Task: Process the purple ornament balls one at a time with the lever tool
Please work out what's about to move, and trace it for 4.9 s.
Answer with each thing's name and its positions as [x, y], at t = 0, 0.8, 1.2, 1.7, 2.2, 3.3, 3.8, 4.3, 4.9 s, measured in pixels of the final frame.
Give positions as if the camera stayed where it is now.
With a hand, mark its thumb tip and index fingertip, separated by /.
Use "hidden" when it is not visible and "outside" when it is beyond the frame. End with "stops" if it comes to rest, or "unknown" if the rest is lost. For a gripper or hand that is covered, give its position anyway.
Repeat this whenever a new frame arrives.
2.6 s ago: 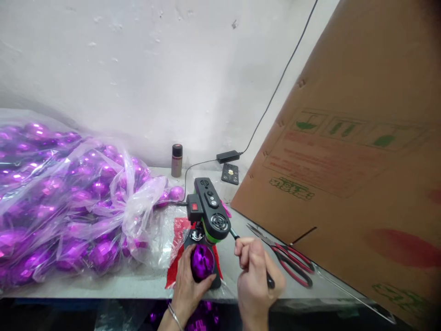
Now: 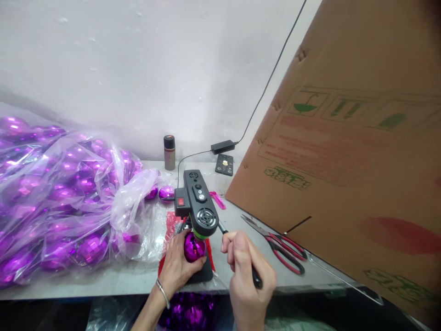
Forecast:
purple faceted ornament ball: [166, 194] [166, 194] [166, 194] [166, 194] [166, 194] [166, 194] [166, 198] [172, 208] [166, 246]
black lever handle of the press tool: [243, 257] [237, 268] [236, 268] [236, 268] [235, 270] [236, 258] [235, 264] [237, 263] [240, 256]
left hand: [199, 256]/[191, 233] [203, 262]/[191, 236] [203, 261]/[190, 236] [202, 261]/[190, 235] [204, 261]/[192, 234] [173, 237]/[165, 221] [174, 201]/[170, 198] [184, 205]/[178, 203] [172, 237]/[169, 230]
right hand: [237, 235]/[226, 266] [236, 254]/[223, 279] [240, 256]/[223, 281] [239, 257]/[224, 283] [239, 257]/[222, 280] [235, 245]/[225, 273] [235, 249]/[224, 276] [235, 248]/[224, 277] [238, 233]/[230, 270]

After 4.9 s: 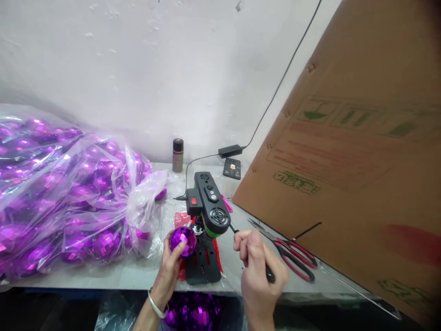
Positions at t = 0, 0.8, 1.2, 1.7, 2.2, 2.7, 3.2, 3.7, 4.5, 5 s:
purple faceted ornament ball: [183, 242] [203, 259] [186, 248] [198, 249] [204, 252] stops
black lever handle of the press tool: [254, 255] [254, 259] [254, 258] [255, 255] [255, 258] [256, 259] [250, 266] stops
left hand: [182, 237]/[178, 230] [205, 272]/[193, 242] [181, 248]/[178, 238] [199, 256]/[186, 234] [204, 263]/[194, 238] stops
right hand: [253, 232]/[244, 268] [252, 238]/[243, 271] [251, 240]/[243, 270] [250, 235]/[241, 265] [251, 238]/[237, 264] [251, 239]/[237, 265] [248, 252]/[237, 276] [249, 255]/[236, 278] [250, 260]/[234, 278] [253, 259]/[234, 279]

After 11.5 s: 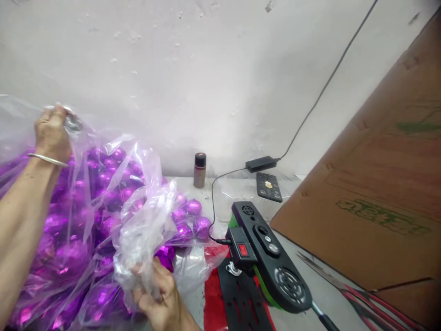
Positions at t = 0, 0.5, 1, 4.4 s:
purple faceted ornament ball: hidden [168, 280] [168, 280] [229, 297]
large clear plastic bag of purple balls: hidden [73, 241] [129, 249] [129, 249]

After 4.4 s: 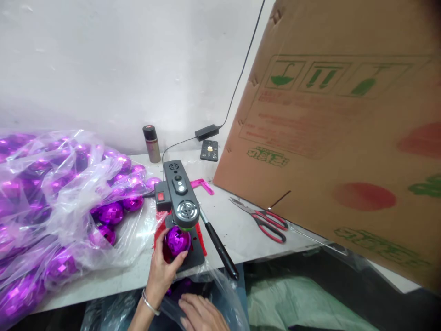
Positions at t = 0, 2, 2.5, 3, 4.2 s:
purple faceted ornament ball: [178, 241] [185, 238] [187, 238] [189, 240] [189, 241]
black lever handle of the press tool: [220, 249] [220, 248] [220, 250] [213, 254] [208, 254]
left hand: [181, 246]/[168, 229] [189, 249]/[178, 224] [192, 248]/[178, 225] [193, 252]/[180, 226] [193, 253]/[182, 227]
right hand: [180, 315]/[175, 302] [229, 268]/[216, 258] [222, 262]/[224, 236] [213, 242]/[204, 253] [219, 243]/[208, 262]

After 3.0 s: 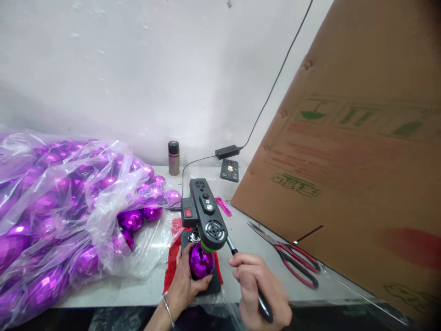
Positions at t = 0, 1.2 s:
right hand: [239, 269]/[229, 279] [247, 272]/[231, 291]

